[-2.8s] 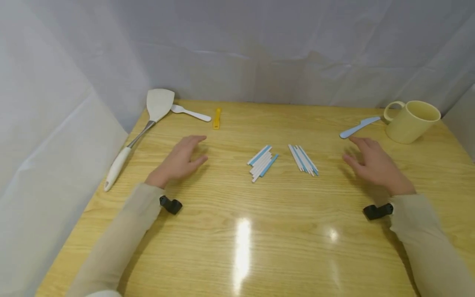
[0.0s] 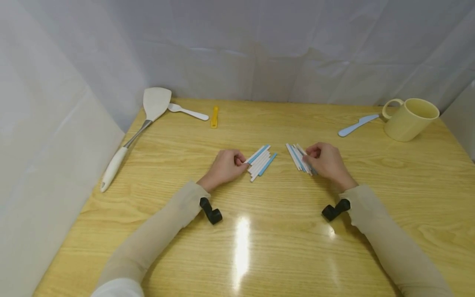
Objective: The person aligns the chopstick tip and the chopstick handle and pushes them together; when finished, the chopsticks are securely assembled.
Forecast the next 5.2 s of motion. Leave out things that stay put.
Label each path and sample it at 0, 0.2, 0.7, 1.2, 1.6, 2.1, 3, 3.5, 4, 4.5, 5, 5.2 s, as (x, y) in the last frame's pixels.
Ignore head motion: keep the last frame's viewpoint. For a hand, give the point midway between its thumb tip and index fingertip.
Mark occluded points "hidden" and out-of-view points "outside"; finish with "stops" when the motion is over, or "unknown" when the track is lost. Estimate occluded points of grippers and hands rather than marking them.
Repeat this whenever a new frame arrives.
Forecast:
pale pink chopstick handle: (255, 154) (253, 154) (254, 146) (262, 146) (267, 150) (272, 154) (274, 159) (284, 170) (283, 191) (278, 189) (256, 177) (244, 175)
pale pink chopstick tip: (304, 152) (305, 146) (313, 137) (315, 137) (314, 138) (310, 141) (310, 146) (310, 142) (283, 150) (276, 149) (250, 141) (239, 141)
left hand: (241, 163) (238, 163) (237, 154) (244, 153) (249, 156) (251, 160) (253, 164) (269, 179) (280, 181) (275, 179) (251, 166) (240, 165)
right hand: (297, 155) (299, 150) (303, 142) (303, 138) (303, 138) (299, 141) (297, 146) (298, 143) (272, 150) (271, 146) (280, 147) (282, 147)

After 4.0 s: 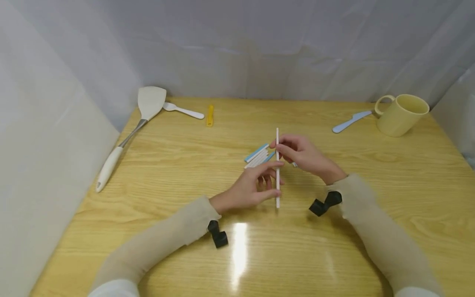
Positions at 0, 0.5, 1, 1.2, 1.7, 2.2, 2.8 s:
pale pink chopstick handle: (278, 187) (273, 185) (252, 174) (240, 172) (214, 166) (208, 172) hidden
pale pink chopstick tip: (278, 147) (270, 147) (245, 139) (234, 139) (209, 135) (209, 146) hidden
left hand: (276, 178) (271, 176) (247, 164) (236, 163) (212, 156) (205, 162) unknown
right hand: (267, 148) (266, 143) (275, 145) (277, 144) stops

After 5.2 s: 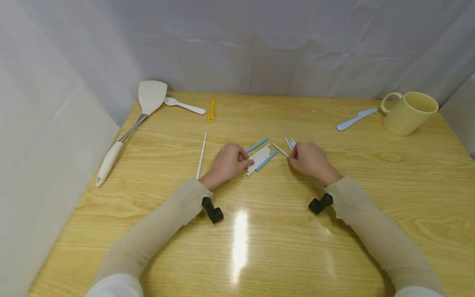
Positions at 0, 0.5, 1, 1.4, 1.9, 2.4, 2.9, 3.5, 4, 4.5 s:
pale pink chopstick handle: (259, 153) (262, 151) (271, 150) (273, 148) (274, 148) (275, 151) (275, 151) (278, 155) (277, 172) (275, 177)
pale pink chopstick tip: (281, 150) (284, 140) (304, 127) (314, 126) (311, 129) (310, 132) (309, 133) (303, 125) (287, 133) (281, 138)
left hand: (245, 161) (244, 158) (250, 156) (252, 157) (253, 157) (254, 160) (253, 160) (262, 167) (272, 169) (272, 170)
right hand: (284, 158) (286, 151) (289, 139) (297, 131) (295, 134) (293, 138) (289, 140) (285, 138) (276, 145) (273, 148)

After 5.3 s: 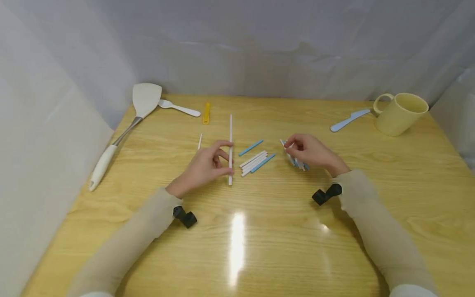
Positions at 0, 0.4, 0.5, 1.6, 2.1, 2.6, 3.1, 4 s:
pale pink chopstick handle: (230, 167) (220, 173) (221, 172) (199, 174) (194, 174) stops
pale pink chopstick tip: (231, 131) (227, 147) (227, 146) (204, 147) (199, 147) stops
pale pink chopstick tip: hidden hidden hidden (278, 152) (284, 136) (295, 127) (303, 128) (299, 134)
left hand: (229, 158) (219, 167) (219, 169) (198, 171) (194, 167) (207, 160) (222, 160) (241, 169)
right hand: (278, 149) (278, 149) (279, 148) (280, 161) (281, 149) (285, 142) (286, 138) (282, 142)

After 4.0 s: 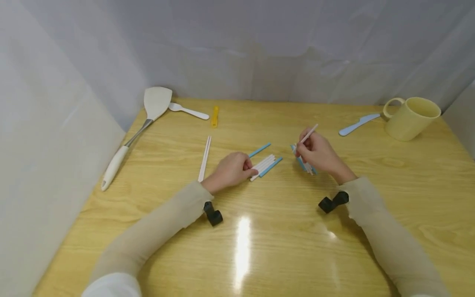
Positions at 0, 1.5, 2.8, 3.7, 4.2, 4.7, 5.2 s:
pale pink chopstick handle: (261, 162) (264, 165) (274, 158) (275, 160) (280, 164) (279, 183) (276, 188)
pale pink chopstick tip: (307, 137) (303, 140) (303, 141) (301, 142) (302, 139) (288, 143) (278, 147)
left hand: (248, 171) (249, 170) (254, 168) (257, 171) (264, 175) (275, 179) (274, 179)
right hand: (289, 145) (287, 146) (285, 147) (284, 150) (285, 149) (277, 153) (271, 157)

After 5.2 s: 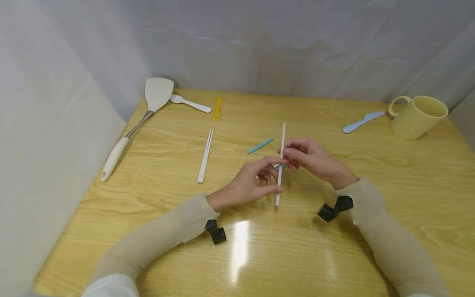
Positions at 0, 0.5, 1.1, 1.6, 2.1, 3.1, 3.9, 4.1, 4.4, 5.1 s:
pale pink chopstick handle: (279, 185) (255, 169) (229, 166) (226, 169) (219, 169) hidden (220, 161) stops
pale pink chopstick tip: (283, 143) (258, 131) (229, 132) (232, 143) (223, 143) stops
pale pink chopstick handle: (266, 165) (266, 165) (266, 165) (266, 165) (266, 165) (266, 165) (270, 166) (269, 166) (268, 164) (271, 153)
pale pink chopstick tip: hidden hidden hidden (304, 151) (304, 151) (301, 148) (300, 148) (301, 145) (305, 137) (311, 128)
left hand: (277, 176) (254, 161) (228, 159) (223, 166) (217, 167) (234, 165) (252, 172) (253, 172) (252, 169) (254, 164)
right hand: (275, 153) (280, 147) (292, 144) (296, 148) (299, 154) (298, 156) (298, 153) (298, 151) (299, 142) (295, 134)

